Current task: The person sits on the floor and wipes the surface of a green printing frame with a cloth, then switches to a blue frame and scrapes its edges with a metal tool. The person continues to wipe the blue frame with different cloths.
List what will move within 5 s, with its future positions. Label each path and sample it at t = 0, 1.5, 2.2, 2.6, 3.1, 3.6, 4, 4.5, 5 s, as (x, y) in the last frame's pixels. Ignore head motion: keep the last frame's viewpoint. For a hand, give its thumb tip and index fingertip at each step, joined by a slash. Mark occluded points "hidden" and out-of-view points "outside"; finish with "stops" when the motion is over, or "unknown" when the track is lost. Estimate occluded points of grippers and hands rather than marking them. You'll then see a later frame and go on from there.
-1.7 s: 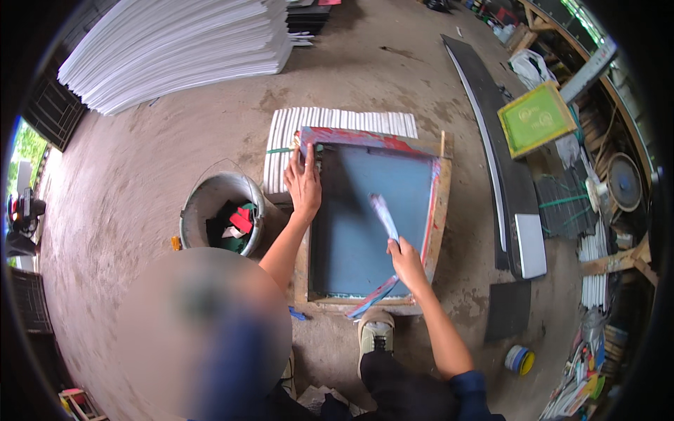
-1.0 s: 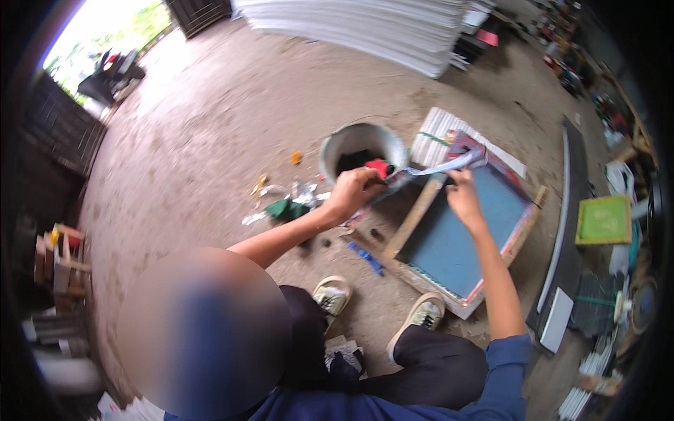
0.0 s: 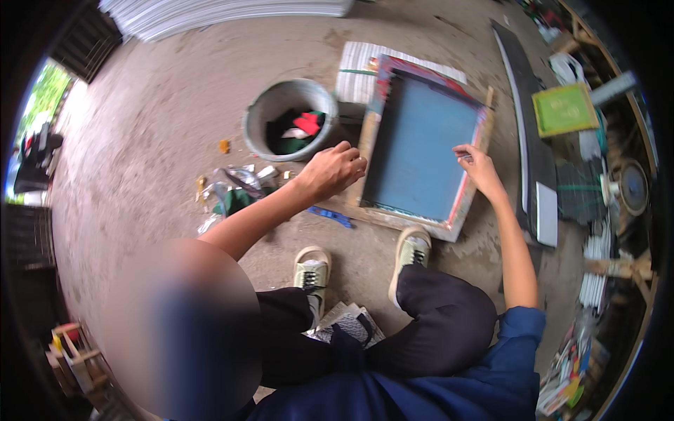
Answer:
long ink-stained tape strip: (463, 184) (463, 184) (463, 184) (463, 184) (463, 184) (463, 184) (469, 161) (463, 174) (464, 171)
left hand: (364, 177)/(360, 171) (388, 206)/(393, 192) (387, 204)/(392, 190) (387, 203)/(392, 190) (387, 203)/(392, 191) (387, 204)/(392, 190) (386, 205)/(390, 191) (373, 145)/(365, 120) (364, 146)/(366, 121)
right hand: (460, 162)/(456, 151) (449, 218)/(448, 215) (447, 225)/(448, 222) (448, 220)/(448, 218) (447, 225)/(446, 223) (447, 217)/(446, 213) (449, 215)/(448, 208) (447, 210)/(449, 209) (464, 171)/(467, 169)

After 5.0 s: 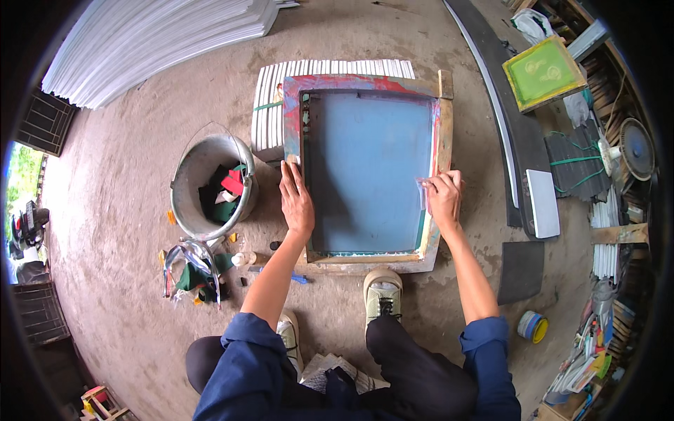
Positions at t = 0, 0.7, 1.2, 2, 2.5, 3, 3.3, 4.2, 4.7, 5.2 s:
wooden screen printing frame with blue mesh: (366, 172) (380, 170) (395, 205) (396, 258) (395, 239) (394, 225) (397, 235) (394, 235) (391, 241) (392, 234)
long ink-stained tape strip: (428, 184) (447, 207) (466, 221) (471, 224) (526, 246) (466, 240) (469, 200) (474, 192) (482, 221) (489, 260)
left hand: (300, 188)/(291, 162) (289, 134)/(273, 135) (264, 70)/(251, 62) (418, 198)/(363, 145) (423, 179)/(365, 121) (415, 154)/(361, 101) (421, 162)/(362, 112) (426, 166)/(358, 118) (431, 172)/(361, 121) (435, 170)/(363, 115)
right hand: (425, 187)/(429, 184) (452, 223)/(456, 225) (457, 234)/(460, 227) (461, 241)/(465, 237) (570, 269)/(561, 273) (455, 276)/(458, 267) (452, 205)/(451, 221) (459, 212)/(457, 206) (464, 251)/(448, 248) (459, 308)/(446, 304)

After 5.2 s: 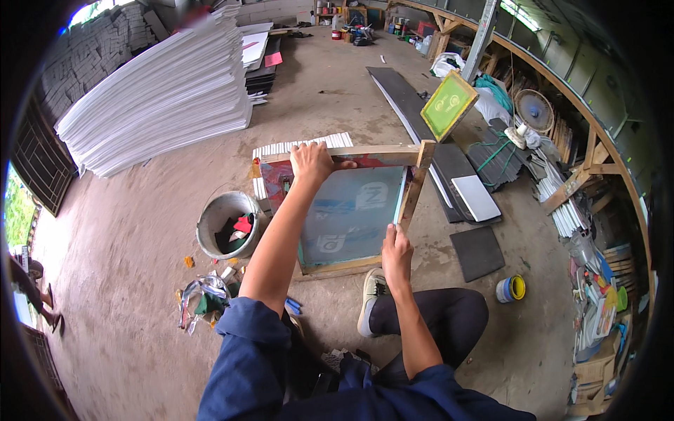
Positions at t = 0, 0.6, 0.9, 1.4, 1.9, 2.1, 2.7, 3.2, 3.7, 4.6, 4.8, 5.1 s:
wooden screen printing frame with blue mesh: (348, 213) (345, 211) (345, 211) (344, 212) (343, 211) (344, 209) (346, 210) (345, 206) (346, 203) (334, 212) (338, 210) (333, 203)
long ink-stained tape strip: (400, 202) (418, 183) (401, 193) (406, 177) (378, 196) (365, 206) (381, 190) (354, 185) (322, 202) (351, 188) (346, 193) (313, 193)
left hand: (356, 170)/(320, 158) (352, 167)/(317, 155) (351, 167)/(317, 156) (356, 165)/(319, 163) (353, 160)/(317, 156) (352, 157)/(319, 153) (303, 147)/(293, 149) (287, 139)/(278, 145) (276, 135)/(276, 141) (284, 166)/(283, 149) (287, 163)/(284, 148) (298, 183)/(289, 163)
right hand: (391, 225)/(387, 234) (425, 195)/(424, 195) (410, 184)/(407, 189) (400, 176)/(396, 184) (377, 219)/(376, 223) (371, 243)/(372, 253) (406, 209)/(408, 207) (342, 184)/(352, 201) (334, 238)/(342, 251) (341, 201)/(343, 213) (339, 205)/(342, 215) (322, 204)/(326, 205)

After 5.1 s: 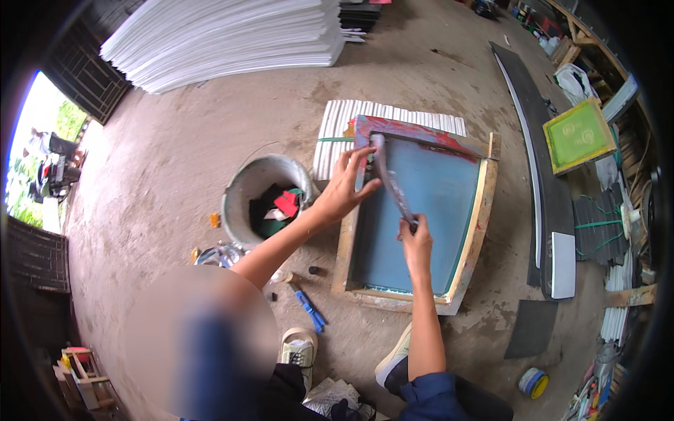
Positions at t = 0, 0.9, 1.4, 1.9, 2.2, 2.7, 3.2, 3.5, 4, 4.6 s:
long ink-stained tape strip: (392, 184) (258, 239) (182, 252) (206, 261) stops
green cloth piece: hidden hidden hidden hidden hidden hidden hidden (280, 210) (248, 198) (226, 244)
red cloth scrap: (286, 203) (286, 203) (286, 203) (286, 203) (286, 203) (286, 203) (286, 203) (281, 205) (268, 210) (274, 237)
left hand: (375, 183)/(371, 147) (164, 274)/(166, 271) (158, 295)/(160, 288) (187, 274)/(180, 267) (242, 256)/(233, 237) (263, 261)/(259, 245) (258, 253)/(250, 240) (258, 255)/(250, 243) (245, 217)/(237, 199) (223, 252)/(218, 244)
right hand: (399, 219)/(403, 220) (360, 191)/(349, 192) (268, 210)/(268, 209) (314, 188)/(308, 189) (294, 235)/(288, 220) (321, 230)/(312, 230) (292, 212)/(288, 204) (283, 202)/(282, 201) (254, 178)/(249, 175) (287, 244)/(282, 238)

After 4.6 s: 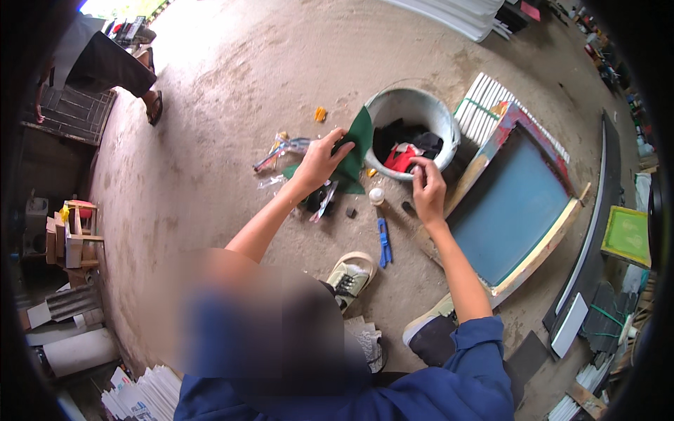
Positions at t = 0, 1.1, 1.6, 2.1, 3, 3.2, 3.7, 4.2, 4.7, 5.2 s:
green cloth piece: (356, 139) (448, 187) (492, 183) (480, 184) (455, 172) (425, 108) (390, 149) (414, 223) (425, 227) (512, 226)
green cloth offcut: hidden hidden hidden hidden (458, 229) (436, 210) (396, 178) (367, 157) stops
blue utility knife: (383, 239) (528, 227) (534, 254) (490, 216) (493, 227) (474, 233) (398, 236) (406, 249) stops
small white plastic bottle: (376, 197) (376, 197) (376, 197) (376, 197) (376, 197) (376, 197) (376, 197) (376, 197) (376, 202) (488, 210)
left hand: (351, 145)/(345, 135) (440, 172)/(457, 162) (482, 192)/(508, 167) (468, 191)/(496, 179) (447, 180)/(479, 152) (418, 138)/(437, 111) (395, 173)/(402, 154) (406, 226)/(405, 215) (381, 210)/(380, 192) (493, 225)/(490, 201)
right hand: (415, 170)/(411, 162) (514, 235)/(519, 221) (525, 260)/(538, 253) (498, 239)/(505, 228) (492, 242)/(499, 236) (473, 246)/(481, 236) (397, 249)/(407, 239) (427, 209)/(414, 209) (432, 222)/(430, 216) (519, 226)/(516, 213)

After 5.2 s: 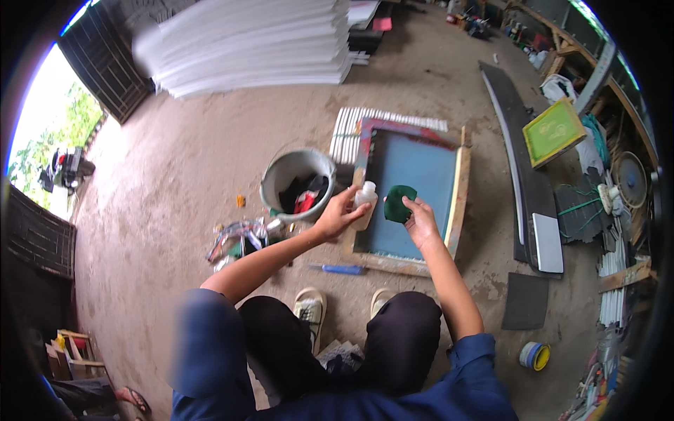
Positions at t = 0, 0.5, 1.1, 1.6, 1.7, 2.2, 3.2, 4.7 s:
green cloth piece: (399, 203) (411, 208) (400, 219) (397, 227) (409, 224) (445, 163) (414, 202) (383, 171)
small white plastic bottle: (364, 203) (398, 209) (353, 229) (334, 251) (339, 248) hidden hidden hidden
left hand: (371, 210)/(366, 196) (403, 218)/(391, 209) (362, 234)/(357, 219) (343, 257)/(338, 241) (343, 252)/(338, 235) (363, 218)/(365, 193) (364, 214)/(352, 190) (365, 215)/(352, 192)
right hand: (404, 199)/(398, 193) (416, 205)/(410, 202) (404, 214)/(398, 211) (403, 221)/(398, 219) (414, 217)/(410, 215) (444, 167)/(448, 157) (392, 217)/(394, 196) (379, 194)/(379, 184)

